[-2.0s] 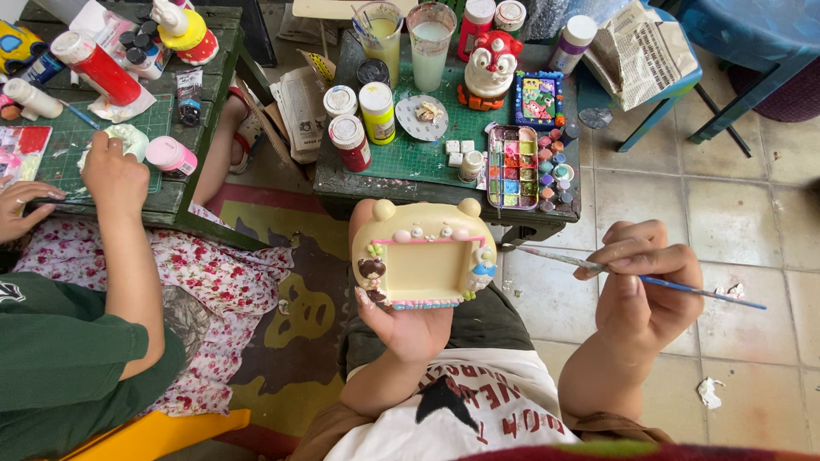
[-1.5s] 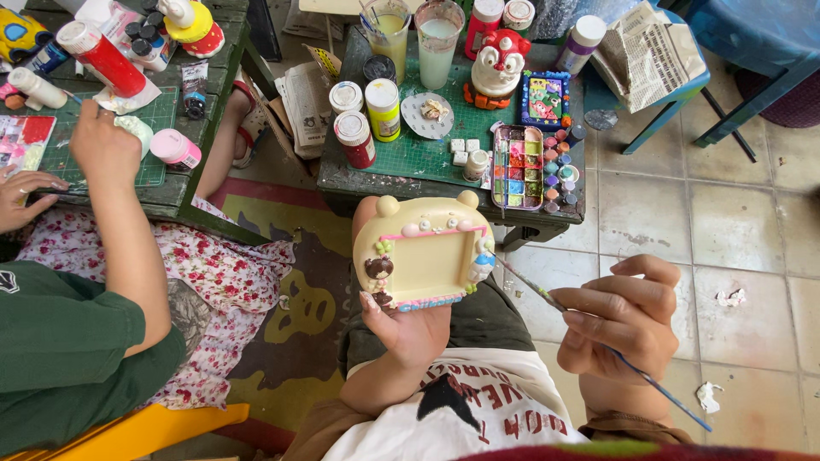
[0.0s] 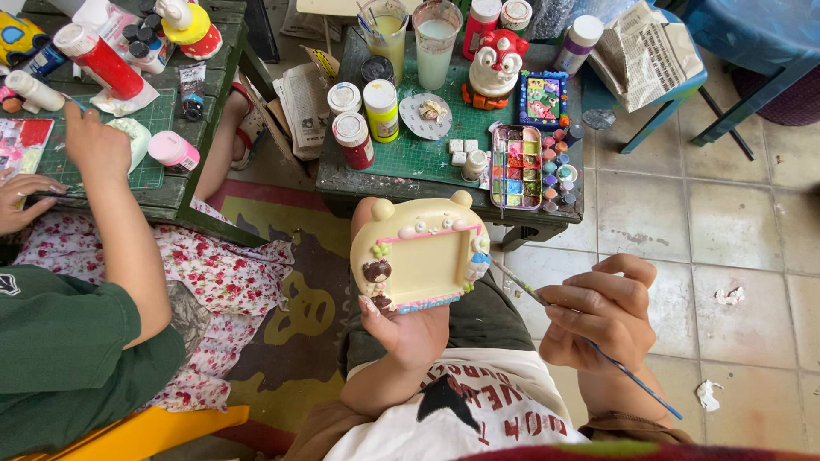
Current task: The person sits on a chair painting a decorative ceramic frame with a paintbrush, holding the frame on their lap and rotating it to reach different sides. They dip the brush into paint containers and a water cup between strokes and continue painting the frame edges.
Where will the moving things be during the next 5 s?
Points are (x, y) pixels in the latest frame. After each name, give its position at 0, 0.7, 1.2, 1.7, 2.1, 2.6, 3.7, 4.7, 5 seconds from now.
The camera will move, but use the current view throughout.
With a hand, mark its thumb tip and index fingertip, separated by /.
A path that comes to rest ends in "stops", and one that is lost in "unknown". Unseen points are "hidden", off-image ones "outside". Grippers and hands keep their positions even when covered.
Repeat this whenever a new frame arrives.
thin blue-handled paintbrush: (586, 339) (580, 335) (584, 335) (571, 332) (575, 329) (576, 326) (610, 257) (586, 310) (595, 305)
left hand: (360, 300)/(389, 217) (358, 298)/(384, 208) (350, 297)/(376, 202) (359, 304)/(386, 210) (360, 304)/(387, 208) (357, 303)/(384, 209) (350, 292)/(372, 213) stops
right hand: (557, 298)/(561, 307) (553, 300)/(559, 309) (555, 302)/(562, 310) (548, 296)/(548, 307) (546, 290)/(552, 302) (544, 286)/(552, 298) (586, 244)/(585, 244) (554, 283)/(563, 285) (561, 277)/(571, 279)

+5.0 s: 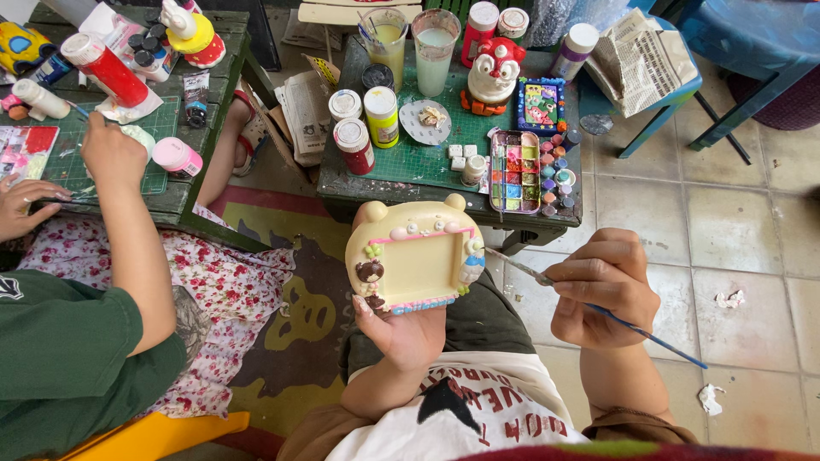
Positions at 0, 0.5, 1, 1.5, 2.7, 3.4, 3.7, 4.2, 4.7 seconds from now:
cream bear-eared ceramic frame: (415, 259) (414, 258) (411, 258) (412, 256) (413, 255) (416, 250) (414, 247) (411, 254) (383, 229)
thin blue-handled paintbrush: (593, 307) (589, 306) (591, 304) (593, 308) (585, 313) (641, 309) (633, 310) (604, 325) (597, 208)
left hand: (351, 299)/(374, 216) (348, 298)/(372, 215) (345, 298)/(371, 213) (346, 294)/(371, 213) (344, 288)/(369, 209) (345, 276)/(386, 214) (348, 274)/(382, 214) (357, 303)/(374, 218) (330, 265)/(347, 212)
right hand: (559, 280)/(569, 282) (552, 274)/(563, 277) (557, 281)/(567, 281) (558, 285)/(567, 285) (553, 291)/(565, 292) (627, 303)/(638, 295) (634, 309)/(641, 303) (601, 319)/(607, 313) (592, 202)/(593, 201)

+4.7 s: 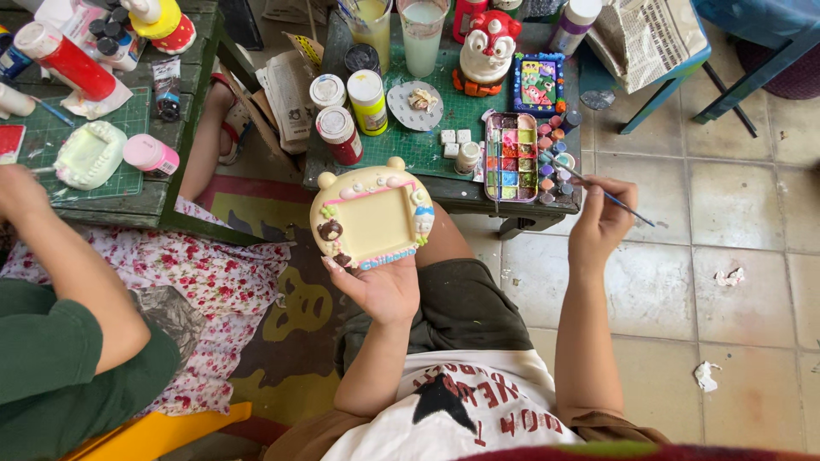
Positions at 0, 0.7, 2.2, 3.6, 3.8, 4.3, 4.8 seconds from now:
cream bear-eared ceramic frame: (373, 218) (383, 225) (403, 246) (406, 260) (407, 260) (406, 259) hidden
thin blue-handled paintbrush: (597, 188) (496, 183) (572, 308) (563, 313) stops
left hand: (319, 258)/(335, 201) (338, 259)/(359, 216) (361, 315)/(364, 222) (361, 328)/(359, 228) stops
right hand: (592, 183)/(594, 181) (488, 180)/(491, 174) (566, 306)/(577, 299) (554, 304)/(567, 301) (557, 295)/(569, 298) stops

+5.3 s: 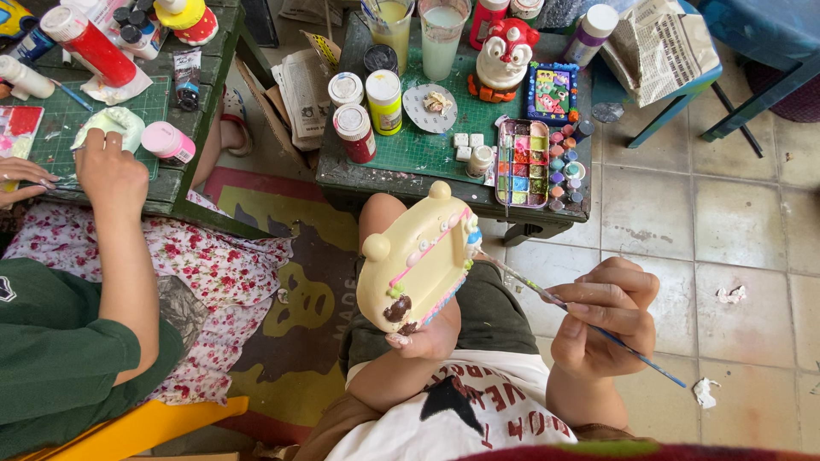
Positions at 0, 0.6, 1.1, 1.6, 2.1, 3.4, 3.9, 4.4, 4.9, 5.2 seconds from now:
thin blue-handled paintbrush: (579, 318) (579, 314) (575, 312) (574, 311) (578, 301) (581, 309) (582, 316) (585, 316) (581, 311) (578, 304)
right hand: (567, 299)/(581, 305) (565, 298)/(579, 303) (561, 297)/(575, 300) (567, 297)/(579, 300) (569, 291)/(580, 292) (572, 294)/(585, 290) (574, 297)/(586, 294) (578, 297)/(590, 295) (575, 293)/(586, 293) (575, 287)/(585, 287)

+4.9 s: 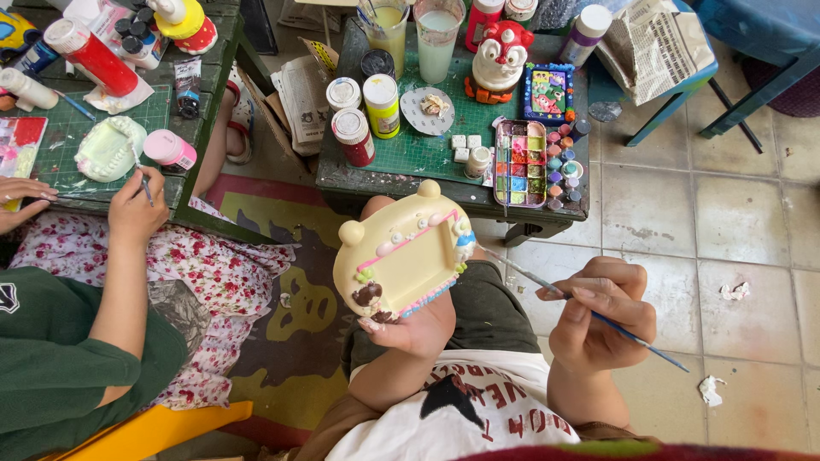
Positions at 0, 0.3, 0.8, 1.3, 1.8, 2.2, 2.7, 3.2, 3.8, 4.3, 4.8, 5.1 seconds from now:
cream bear-eared ceramic frame: (405, 256) (401, 251) (400, 251) (397, 242) (400, 237) (399, 236) (396, 244) (396, 249) (396, 242) (399, 233) stops
thin blue-handled paintbrush: (580, 307) (577, 301) (571, 313) (567, 299) (568, 313) (556, 314) (557, 315) (553, 315) (556, 312) (562, 309) stops
left hand: (363, 329)/(368, 228) (349, 308)/(360, 218) (350, 307)/(366, 227) (345, 296)/(354, 221) (341, 280)/(360, 210) (340, 278)/(361, 210) (346, 298)/(365, 221) (349, 308)/(362, 227) (334, 286)/(364, 211) (328, 270)/(362, 200) (333, 263)/(365, 199) (340, 261)/(371, 199)
right hand: (574, 290)/(585, 290) (574, 284)/(584, 284) (564, 293)/(573, 290) (563, 282)/(572, 281) (563, 300)/(574, 295) (548, 298)/(556, 303) (539, 296)/(546, 302) (536, 294)/(545, 300) (544, 292)/(554, 296) (549, 294)/(557, 299) stops

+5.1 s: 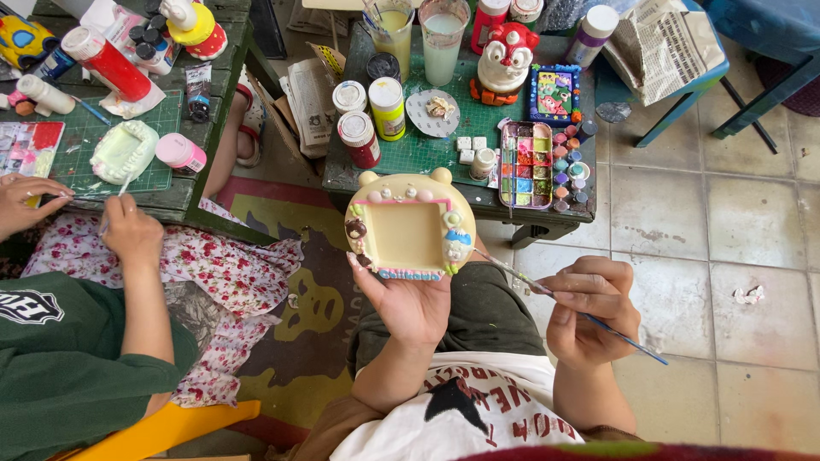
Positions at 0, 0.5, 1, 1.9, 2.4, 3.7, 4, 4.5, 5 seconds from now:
cream bear-eared ceramic frame: (409, 230) (409, 228) (409, 228) (408, 229) (408, 229) (413, 239) (414, 246) stops
left hand: (347, 262)/(378, 201) (347, 259)/(377, 200) (348, 256)/(377, 197) (346, 252)/(372, 194) (348, 253)/(374, 195) (355, 286)/(379, 211) (372, 310)/(371, 221) (361, 308)/(364, 215) (359, 302)/(362, 218)

